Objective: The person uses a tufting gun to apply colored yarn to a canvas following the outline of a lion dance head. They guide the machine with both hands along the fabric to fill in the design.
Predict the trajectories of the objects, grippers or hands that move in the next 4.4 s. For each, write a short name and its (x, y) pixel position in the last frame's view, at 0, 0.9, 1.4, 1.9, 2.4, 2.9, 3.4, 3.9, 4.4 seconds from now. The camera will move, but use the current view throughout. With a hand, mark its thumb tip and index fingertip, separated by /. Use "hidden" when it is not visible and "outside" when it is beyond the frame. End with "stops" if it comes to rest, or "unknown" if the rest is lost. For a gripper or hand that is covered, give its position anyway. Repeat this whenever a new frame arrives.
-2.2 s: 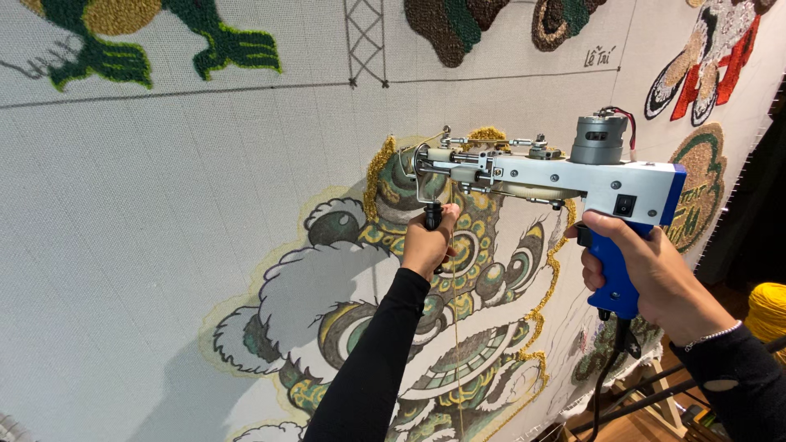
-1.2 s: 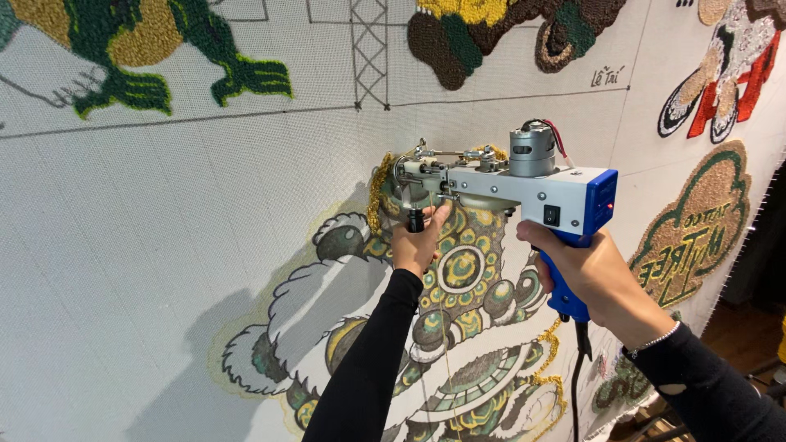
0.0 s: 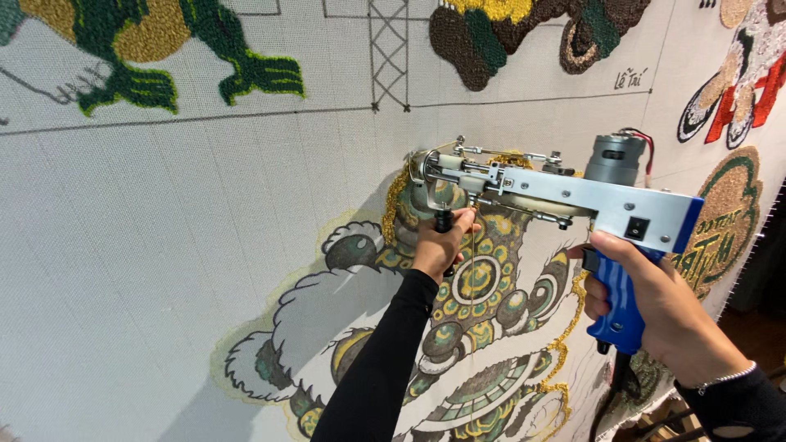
blue and silver tufting gun: (577, 199) (600, 216) (586, 213) (539, 201) (533, 193) (555, 190) (611, 212) (588, 215) (589, 213)
left hand: (470, 214)/(473, 210) (482, 233)/(487, 237) (476, 231)/(477, 233) (454, 218)/(454, 224) (445, 211)/(446, 216) (464, 210)/(458, 202) (489, 225)/(493, 234) (481, 232)/(482, 234) (482, 232)/(480, 231)
right hand: (597, 238)/(574, 257) (626, 257)/(597, 276) (608, 252)/(586, 276) (549, 243)/(543, 260) (539, 231)/(536, 253) (567, 232)/(547, 251) (635, 255)/(603, 271) (611, 257)/(587, 276) (610, 254)/(586, 275)

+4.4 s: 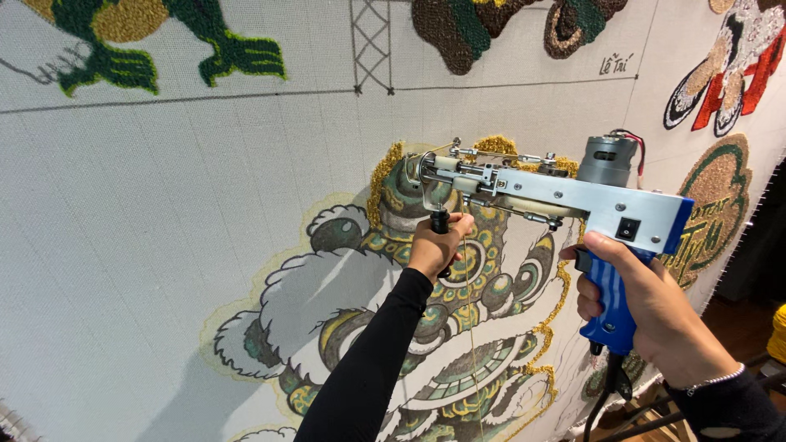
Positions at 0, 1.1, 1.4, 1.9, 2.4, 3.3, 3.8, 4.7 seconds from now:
blue and silver tufting gun: (571, 198) (521, 178) (528, 175) (596, 194) (616, 198) (584, 195) (561, 189) (526, 171)
left hand: (468, 218)/(467, 217) (443, 195)/(440, 188) (446, 193)/(445, 183) (481, 209)/(484, 211) (489, 217)/(487, 219) (478, 226)/(478, 230) (469, 216)/(468, 221) (444, 195)/(446, 196)
right hand: (588, 236)/(566, 257) (524, 216)/(525, 235) (537, 212)/(527, 232) (612, 236)/(585, 249) (636, 241)/(600, 259) (605, 234)/(584, 254) (577, 229)/(563, 249) (528, 205)/(524, 230)

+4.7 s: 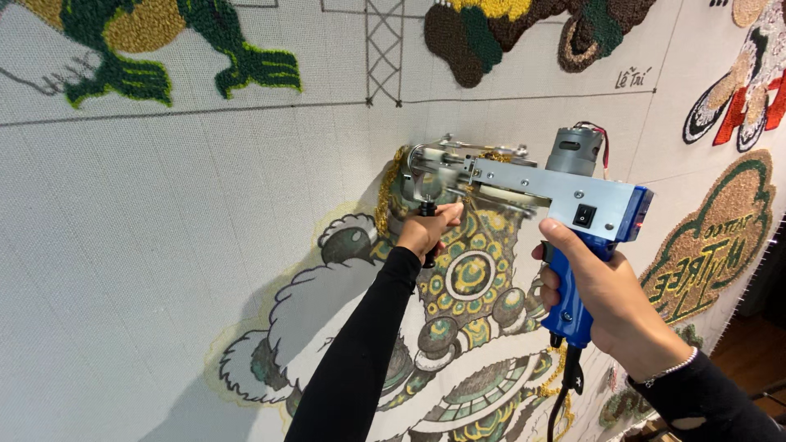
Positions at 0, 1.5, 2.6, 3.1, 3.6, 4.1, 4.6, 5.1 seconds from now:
blue and silver tufting gun: (543, 188) (595, 214) (547, 189) (571, 192) (634, 215) (604, 216) (565, 206) (610, 252)
left hand: (456, 209)/(458, 210) (489, 230)/(491, 233) (459, 206)/(459, 207) (478, 208)/(470, 199) (507, 220)/(509, 219) (496, 225)/(495, 228) (475, 221)/(476, 223) (499, 263)/(503, 265)
right hand: (548, 225)/(543, 250) (616, 254)/(591, 275) (553, 228)/(550, 247) (583, 233)/(559, 254) (656, 258)/(614, 273) (627, 256)/(595, 277) (580, 247)/(569, 257) (675, 282)/(622, 299)

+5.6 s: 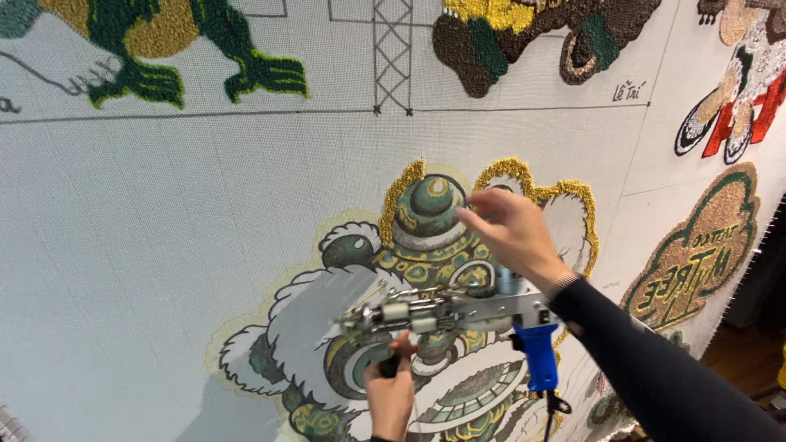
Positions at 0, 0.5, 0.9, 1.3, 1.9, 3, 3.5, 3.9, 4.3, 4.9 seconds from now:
blue and silver tufting gun: (473, 313) (435, 326) (446, 337) (443, 347) (443, 351) (457, 368) (456, 370) (454, 371) (457, 373) (459, 382)
left hand: (407, 346)/(408, 335) (365, 366)/(366, 364) (371, 376)/(375, 378) (370, 384)/(371, 383) (370, 388)/(369, 389) (377, 398)/(379, 399) (377, 399)/(379, 402) (375, 400)/(372, 400) (376, 400)/(379, 400) (379, 410)/(376, 405)
right hand: (463, 216)/(469, 202) (422, 180)/(427, 180) (414, 183)/(421, 181) (417, 199)/(426, 197) (419, 198)/(427, 193) (399, 196)/(403, 194) (400, 191)/(404, 195) (402, 204)/(410, 205) (406, 211)/(415, 212) (410, 242)/(421, 237)

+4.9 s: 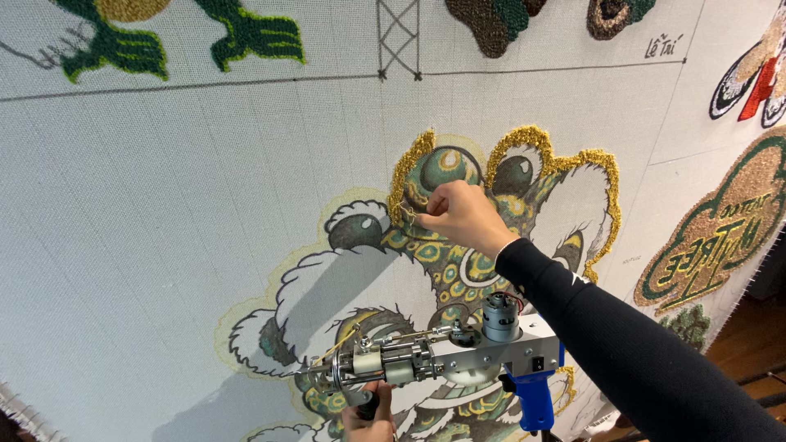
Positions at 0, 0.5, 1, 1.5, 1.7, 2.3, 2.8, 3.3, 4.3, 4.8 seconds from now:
blue and silver tufting gun: (469, 360) (471, 370) (467, 377) (462, 374) (461, 374) (462, 344) (510, 364) (533, 357) (584, 333) (574, 335)
left hand: (387, 385)/(384, 379) (387, 393)/(385, 386) (383, 398)/(384, 394) (380, 396)/(381, 389) (380, 398)/(378, 386) (382, 373)/(379, 369) (422, 374)/(418, 374) (448, 364)/(439, 357) (418, 171)/(409, 149) (426, 199)/(421, 158)
right hand: (422, 219)/(434, 214) (423, 243)/(440, 237) (404, 255)/(421, 253) (397, 238)/(423, 239) (407, 227)/(418, 228) (563, 302)/(518, 313) (552, 396)/(549, 395) (573, 396)/(559, 402) (595, 380)/(601, 357) (595, 379)/(597, 359)

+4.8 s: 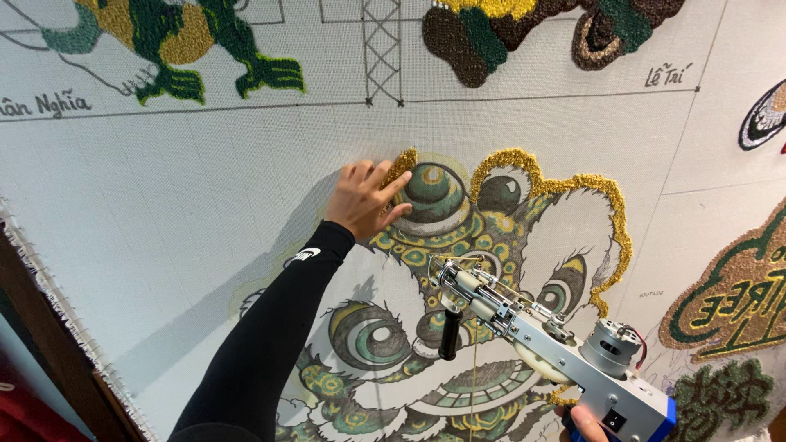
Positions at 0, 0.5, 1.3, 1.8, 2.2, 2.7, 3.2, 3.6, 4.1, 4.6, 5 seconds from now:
blue and silver tufting gun: (555, 355) (557, 354) (576, 352) (606, 283) (605, 284) (588, 227) (576, 219) (567, 214) (527, 193) stops
left hand: (409, 205)/(407, 169) (413, 213)/(412, 168) (410, 228)/(405, 225) (495, 287)/(502, 280) (494, 286)/(497, 291) (494, 232)/(476, 225) (484, 228)/(476, 224) (480, 225)/(470, 219) (467, 206)/(460, 202) (466, 203)/(459, 198) (465, 198)/(456, 191)
right hand: (566, 399)/(577, 382) (573, 404)/(580, 388) (594, 407)/(585, 408) (639, 337)/(615, 350) (639, 335)/(615, 350) (602, 277)/(601, 290) (585, 269)/(584, 287) (571, 262)/(566, 280) (510, 239)/(509, 256) (506, 232)/(507, 254) (509, 227)/(510, 247)

